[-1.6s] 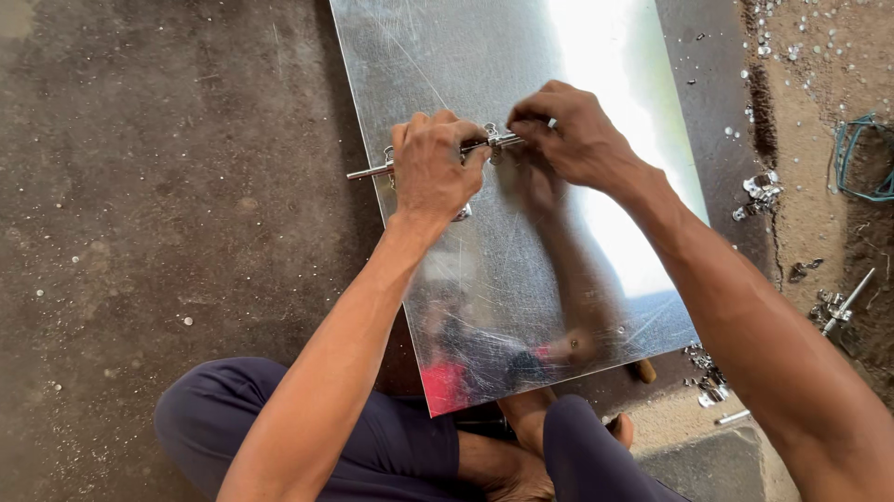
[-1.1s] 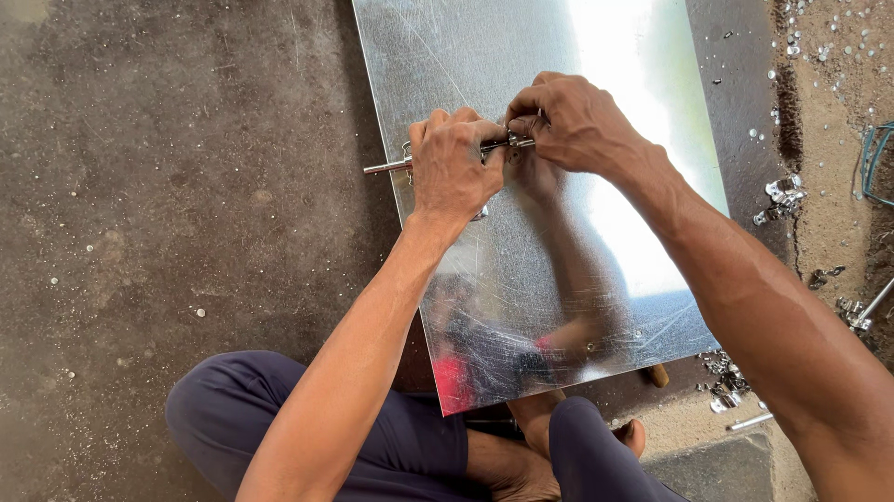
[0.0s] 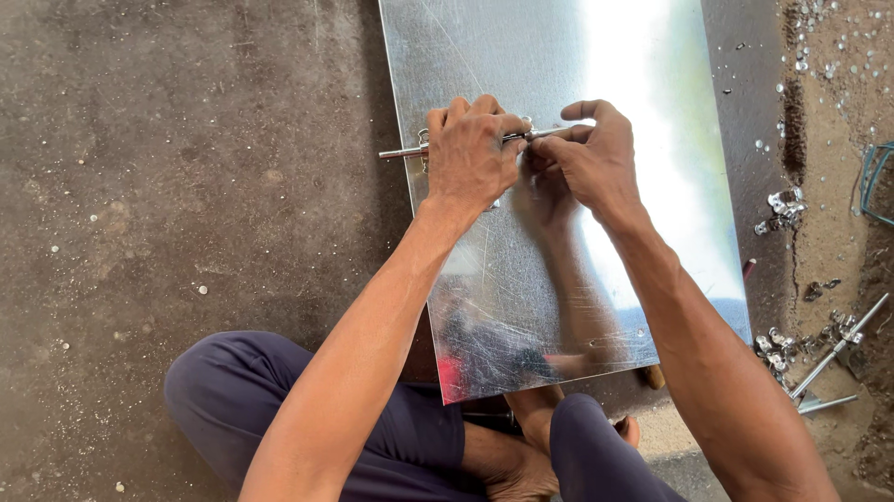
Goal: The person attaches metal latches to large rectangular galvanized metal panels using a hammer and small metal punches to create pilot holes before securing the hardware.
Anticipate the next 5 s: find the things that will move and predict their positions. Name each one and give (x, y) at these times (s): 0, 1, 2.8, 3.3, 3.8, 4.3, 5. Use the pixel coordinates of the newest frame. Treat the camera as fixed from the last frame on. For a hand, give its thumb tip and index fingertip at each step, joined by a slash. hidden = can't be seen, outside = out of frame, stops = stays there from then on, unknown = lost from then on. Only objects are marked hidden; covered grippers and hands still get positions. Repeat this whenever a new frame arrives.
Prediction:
galvanized metal panel: (559, 174) (564, 157) (494, 126) (467, 77) (474, 54) (446, 100) (454, 104)
steel sliding bolt latch: (489, 141) (471, 148) (562, 281) (490, 208) (507, 195) (512, 286) (521, 283)
wooden-handled hammer: (652, 376) (652, 376) (652, 376) (652, 376) (652, 376) (652, 356) (585, 238)
left hand: (523, 143)/(526, 129) (447, 222)/(420, 190) (431, 226)/(451, 215) (399, 129)/(435, 114) (425, 118)/(457, 100) (428, 198)/(454, 185) (433, 197)/(457, 183)
right hand: (543, 141)/(564, 114) (530, 147)/(523, 131) (596, 223)/(549, 213) (491, 284)/(536, 193) (528, 170)/(556, 136) (638, 337)/(653, 325) (597, 294)/(588, 315)

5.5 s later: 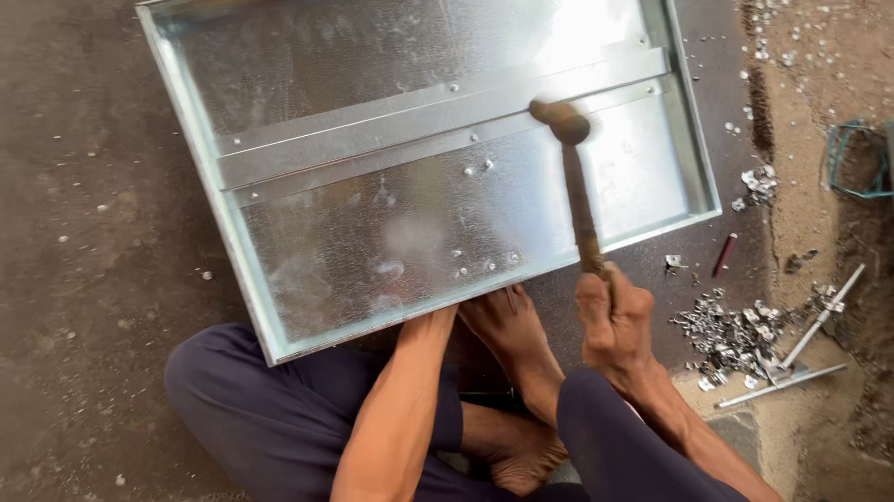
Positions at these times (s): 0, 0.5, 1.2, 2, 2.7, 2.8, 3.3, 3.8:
galvanized metal panel: (433, 139) (436, 140) (495, 137) (518, 122) (513, 118) (516, 121) (516, 117) (534, 114)
steel sliding bolt latch: hidden hidden (559, 312) (576, 293) (563, 284) stops
wooden-handled hammer: (580, 202) (601, 199) (695, 169) (715, 145) (581, 214) (612, 193) (621, 231) (627, 260)
left hand: (424, 226)/(443, 213) (427, 221)/(447, 207) (475, 225)/(495, 212) (478, 228)/(496, 212) (488, 285)/(538, 205) (492, 269)/(544, 202) (488, 273)/(541, 202) (501, 271)/(557, 205)
right hand: (592, 280)/(590, 304) (615, 287)/(590, 299) (642, 274)/(665, 259) (649, 247)/(680, 234) (613, 274)/(600, 298) (629, 286)/(613, 294) (658, 295)/(647, 316) (634, 311)/(627, 331)

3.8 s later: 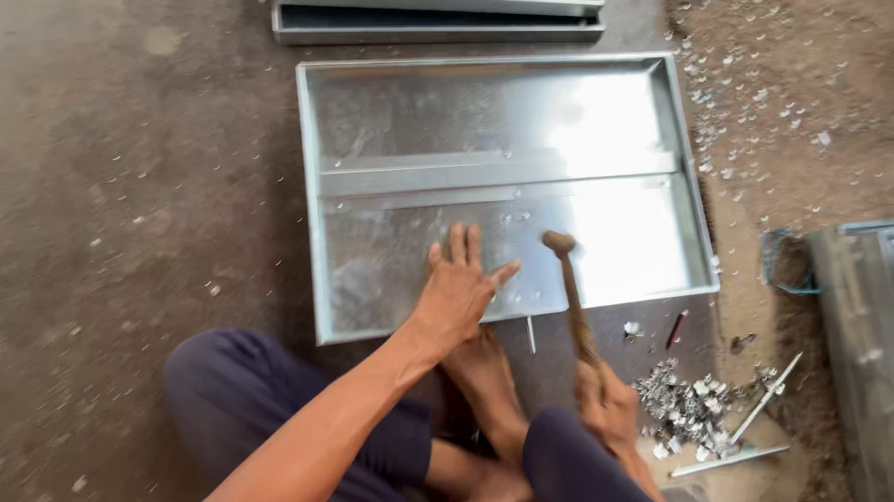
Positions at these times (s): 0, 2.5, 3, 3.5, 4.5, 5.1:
galvanized metal panel: (503, 188) outside outside outside hidden hidden
galvanized metal panel: (437, 4) (437, 4) (437, 4) (437, 4) (437, 4) outside
wooden-handled hammer: (576, 307) (557, 319) stops
rectangular steel block: hidden (694, 233) (694, 233) (694, 233) (478, 201) (473, 247)
left hand: (473, 313)/(520, 259) (520, 224)/(531, 217) outside (710, 457)/(774, 422) (456, 248)/(481, 189) (459, 276)/(483, 222)
right hand: (585, 357)/(582, 378) outside outside (465, 347)/(458, 330) (475, 21)/outside (511, 152)/(518, 140)

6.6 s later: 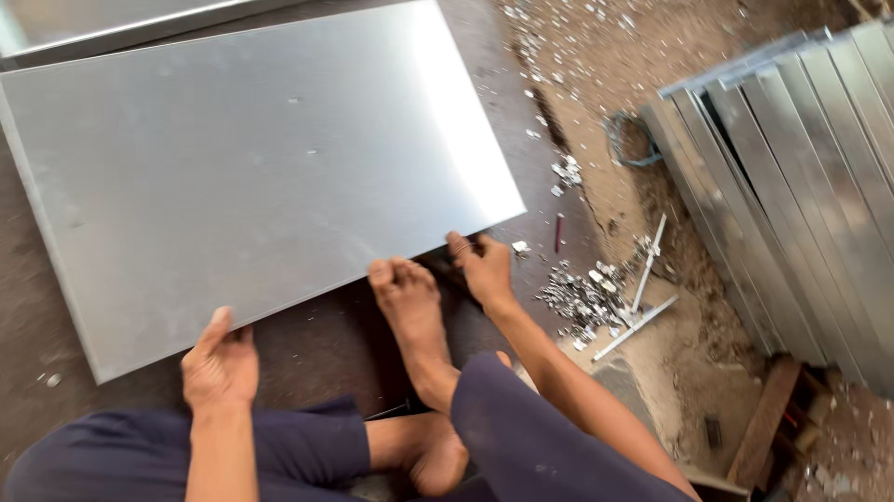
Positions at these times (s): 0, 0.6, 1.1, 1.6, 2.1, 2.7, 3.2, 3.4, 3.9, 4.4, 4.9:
steel sliding bolt latch: (650, 259) (650, 259) (650, 259) (650, 259) (650, 259) (650, 259) (650, 259) (650, 259) (650, 259) (679, 223) (344, 210)
small steel latch bracket: hidden (522, 241) (495, 246) (496, 251) (493, 270) (489, 267) (495, 270) (494, 270) (483, 271) (491, 267) (378, 268)
left hand: (223, 321)/(212, 311) (531, 242)/(532, 236) (491, 257)/(491, 224) (499, 253)/(496, 247) (513, 270)/(511, 271) (512, 266)/(510, 267) (515, 264)/(513, 269) (503, 250)/(510, 259) (503, 275)/(504, 267) (517, 272)/(515, 260) (358, 204)/(378, 214)
right hand: (454, 239)/(461, 247) (510, 315)/(518, 295) (577, 264)/(577, 258) (562, 271)/(568, 258) (611, 257)/(625, 254) (583, 250)/(580, 235) (600, 241)/(611, 231) (578, 265)/(581, 256) (619, 285)/(633, 293) (691, 265)/(694, 279) (400, 230)/(388, 245)

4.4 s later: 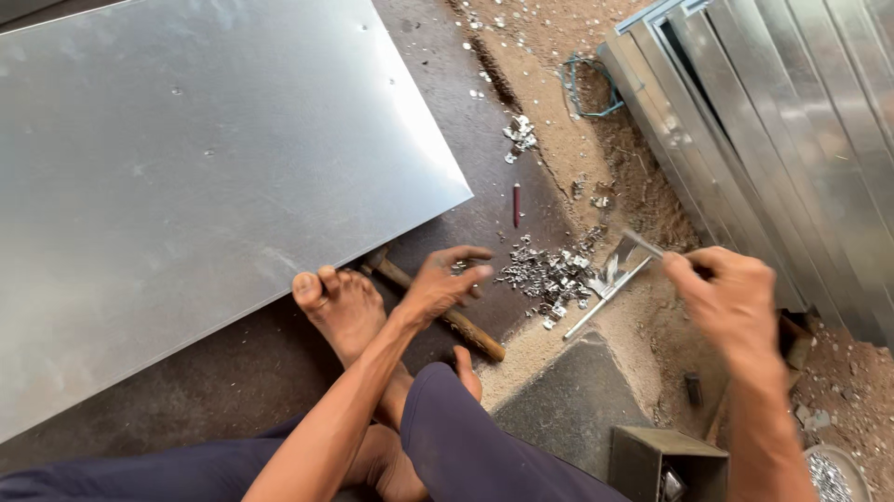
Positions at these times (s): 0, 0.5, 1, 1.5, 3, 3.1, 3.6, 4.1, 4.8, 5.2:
steel sliding bolt latch: (650, 251) (294, 241) (199, 231) (259, 191) (266, 311) (254, 336) (244, 349) (182, 230) (150, 267) (158, 274)
small steel latch bracket: (462, 265) (332, 282) (146, 306) (163, 275) (312, 340) (302, 365) (306, 375) (247, 206) (230, 236) (237, 251)
small steel latch bracket: hidden hidden hidden hidden (185, 249) (196, 248) (227, 274) (200, 251) (177, 278) (220, 293)
left hand: (489, 271)/(489, 254) (291, 224)/(321, 229) (168, 287)/(131, 254) (155, 303)/(152, 281) (173, 273)/(200, 248) (185, 263)/(213, 247) (217, 277)/(248, 276) (147, 289)/(137, 273) (234, 314)/(237, 298) (205, 378)/(194, 360)
right hand: (676, 257)/(680, 270) (347, 246)/(338, 260) (280, 222)/(243, 215) (334, 170)/(317, 163) (349, 290)/(354, 315) (334, 311)/(348, 336) (328, 321)/(344, 345) (283, 253)/(264, 253) (259, 284)/(243, 271) (279, 271)/(276, 262)

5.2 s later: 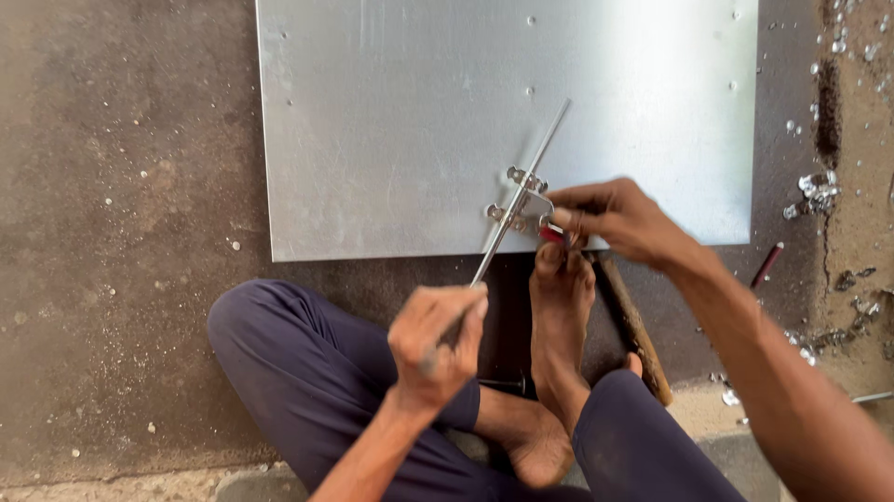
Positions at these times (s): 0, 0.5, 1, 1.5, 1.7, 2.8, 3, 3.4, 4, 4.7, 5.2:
galvanized metal panel: (510, 112) (510, 112) (510, 112) (500, 112) (487, 112) (475, 122) stops
steel sliding bolt latch: (522, 198) (508, 204) (508, 202) (505, 204) (496, 201) (497, 204) (498, 203) (503, 199) (498, 207) (491, 201) (488, 199)
dark red pencil: (765, 265) (765, 265) (765, 265) (765, 265) (765, 265) (765, 265) (765, 265) (740, 247) (695, 214) (520, 232) (488, 233)
small steel latch bracket: (527, 180) (503, 184) (507, 180) (492, 180) (492, 180) (493, 181) (495, 151) (488, 121) stops
left hand: (483, 298)/(484, 279) (496, 239)/(495, 223) (515, 187)/(495, 166) (288, 138)/(270, 192) (275, 140)/(263, 195) (497, 177)/(473, 163) (492, 147)/(470, 128) (500, 196)/(467, 100) (499, 226)/(486, 98) (494, 216)/(479, 98) (492, 214)/(477, 102)
right hand: (560, 223)/(548, 207) (549, 228)/(522, 193) (545, 238)/(527, 196) (548, 220)/(518, 193) (541, 223)/(512, 191) (538, 234)/(513, 192) (531, 240)/(511, 194) (769, 226)/(781, 223) (675, 226)/(688, 214) (507, 237)/(506, 220) (475, 243)/(468, 225)

